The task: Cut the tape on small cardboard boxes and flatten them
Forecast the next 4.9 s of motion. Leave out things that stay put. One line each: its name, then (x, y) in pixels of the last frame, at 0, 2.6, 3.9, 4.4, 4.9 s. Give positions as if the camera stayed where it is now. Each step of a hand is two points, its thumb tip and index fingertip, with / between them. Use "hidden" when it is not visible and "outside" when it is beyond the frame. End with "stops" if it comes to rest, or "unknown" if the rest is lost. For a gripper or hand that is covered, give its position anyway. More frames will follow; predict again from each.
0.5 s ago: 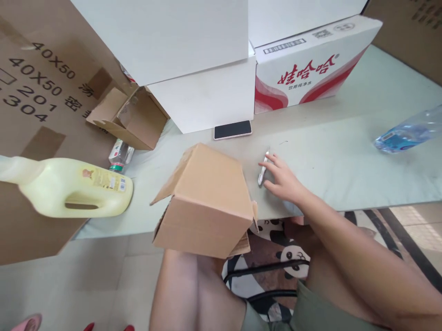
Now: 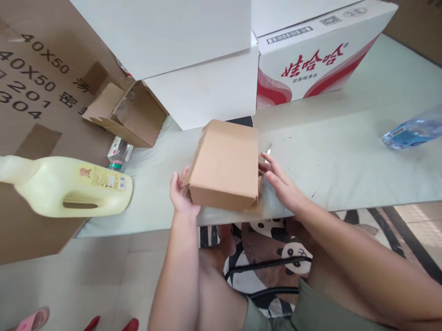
small brown cardboard box: (224, 167) (229, 189) (371, 124) (375, 90) (378, 64)
right hand: (264, 173)/(256, 153) (282, 168)/(269, 165) outside unknown

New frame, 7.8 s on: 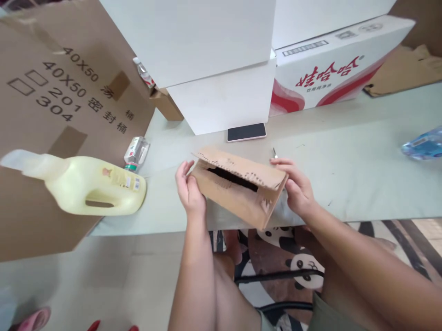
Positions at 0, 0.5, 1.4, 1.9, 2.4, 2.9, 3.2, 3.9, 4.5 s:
small brown cardboard box: (238, 186) (243, 182) (236, 163) (247, 165) (248, 165) (248, 166) (248, 166) (250, 165) (235, 183)
left hand: (193, 176)/(189, 163) (202, 178)/(207, 166) (214, 178)/(219, 184) (223, 183)/(226, 198) (223, 184)/(226, 198) (223, 183)/(227, 198) (222, 184)/(228, 198) (224, 183)/(226, 198) (199, 180)/(192, 160)
right hand: (287, 181)/(273, 172) (287, 177)/(271, 177) (268, 190)/(261, 162) (274, 184)/(263, 165) (274, 183)/(263, 163) (275, 181)/(264, 163) (275, 181)/(264, 163) (281, 180)/(265, 162) (273, 201)/(251, 182)

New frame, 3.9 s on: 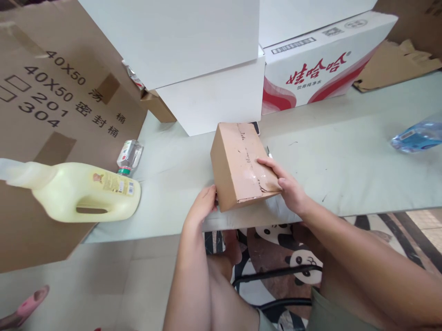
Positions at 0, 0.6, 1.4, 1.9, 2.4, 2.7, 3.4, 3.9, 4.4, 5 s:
small brown cardboard box: (242, 165) (226, 184) (215, 176) (223, 172) (225, 165) (225, 162) (231, 164) stops
white utility knife: (269, 154) (269, 154) (269, 154) (269, 154) (269, 154) (269, 154) (269, 154) (274, 165) (262, 169) (272, 163)
left hand: (217, 184)/(219, 199) (189, 183)/(182, 162) (188, 180)/(191, 173) (197, 178)/(196, 173) (184, 178)/(193, 171) (192, 177)/(204, 172) (209, 182)/(213, 167) stops
right hand: (271, 180)/(255, 162) (263, 201)/(241, 183) (247, 193)/(238, 181) (253, 185)/(250, 167) (252, 183)/(244, 170) (256, 182)/(247, 167) (258, 185)/(255, 179) (272, 180)/(270, 168) (266, 181)/(257, 176) (265, 179)/(268, 172)

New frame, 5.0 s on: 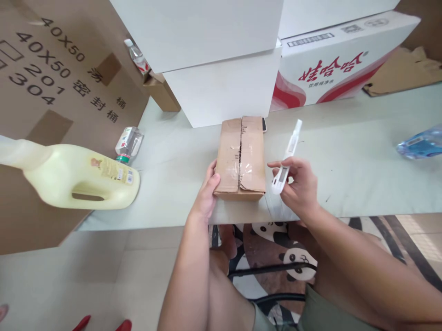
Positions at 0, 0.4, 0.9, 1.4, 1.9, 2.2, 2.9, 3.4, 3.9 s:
small brown cardboard box: (241, 158) (240, 159) (240, 156) (240, 157) (240, 156) (236, 157) (219, 158) (218, 154) (225, 157)
white utility knife: (287, 156) (288, 183) (292, 202) (280, 203) (296, 197) (347, 176) (287, 154) stops
left hand: (217, 173)/(221, 160) (218, 177)/(218, 157) (229, 181)/(238, 168) (230, 181)/(238, 168) (229, 180)/(238, 167) (218, 177)/(226, 165) (199, 172)/(190, 172) (202, 178)/(192, 160) (198, 178)/(195, 163)
right hand: (274, 174)/(279, 166) (276, 196)/(273, 187) (268, 186)/(259, 185) (263, 185)/(254, 186) (275, 185)/(265, 193) (334, 164)/(306, 161) (257, 187)/(248, 168) (256, 183)/(262, 147) (259, 188)/(266, 148)

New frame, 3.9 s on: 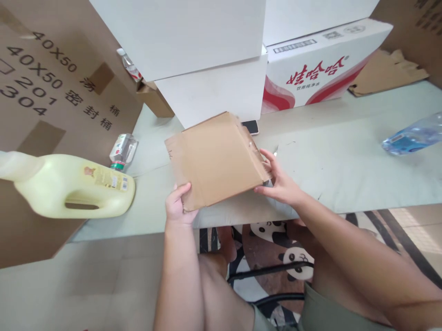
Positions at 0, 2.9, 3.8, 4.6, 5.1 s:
small brown cardboard box: (217, 161) (248, 161) (382, 72) stops
small brown cardboard box: (155, 99) (155, 99) (155, 99) (140, 101) (141, 110)
left hand: (191, 183)/(189, 168) (175, 174)/(186, 169) (187, 169)/(196, 169) (155, 183)/(157, 184) (144, 187)/(147, 189)
right hand: (252, 190)/(256, 151) (302, 159)/(296, 160) unknown

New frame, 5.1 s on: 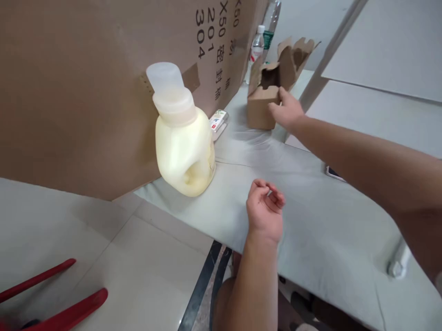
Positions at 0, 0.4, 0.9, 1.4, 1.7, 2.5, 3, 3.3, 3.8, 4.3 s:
small brown cardboard box: (269, 94) (328, 131) outside (427, 262) outside outside outside outside outside outside
white utility knife: (400, 258) (400, 258) (400, 258) (400, 258) (400, 258) (400, 258) outside outside outside outside
left hand: (268, 189)/(260, 189) (291, 204)/(282, 193) (369, 216)/(367, 188) (341, 207)/(350, 196) (311, 200)/(317, 197) (392, 234)/(345, 195) (377, 224)/(350, 204) (382, 227)/(354, 206) (375, 223)/(354, 206) (377, 223)/(354, 206)

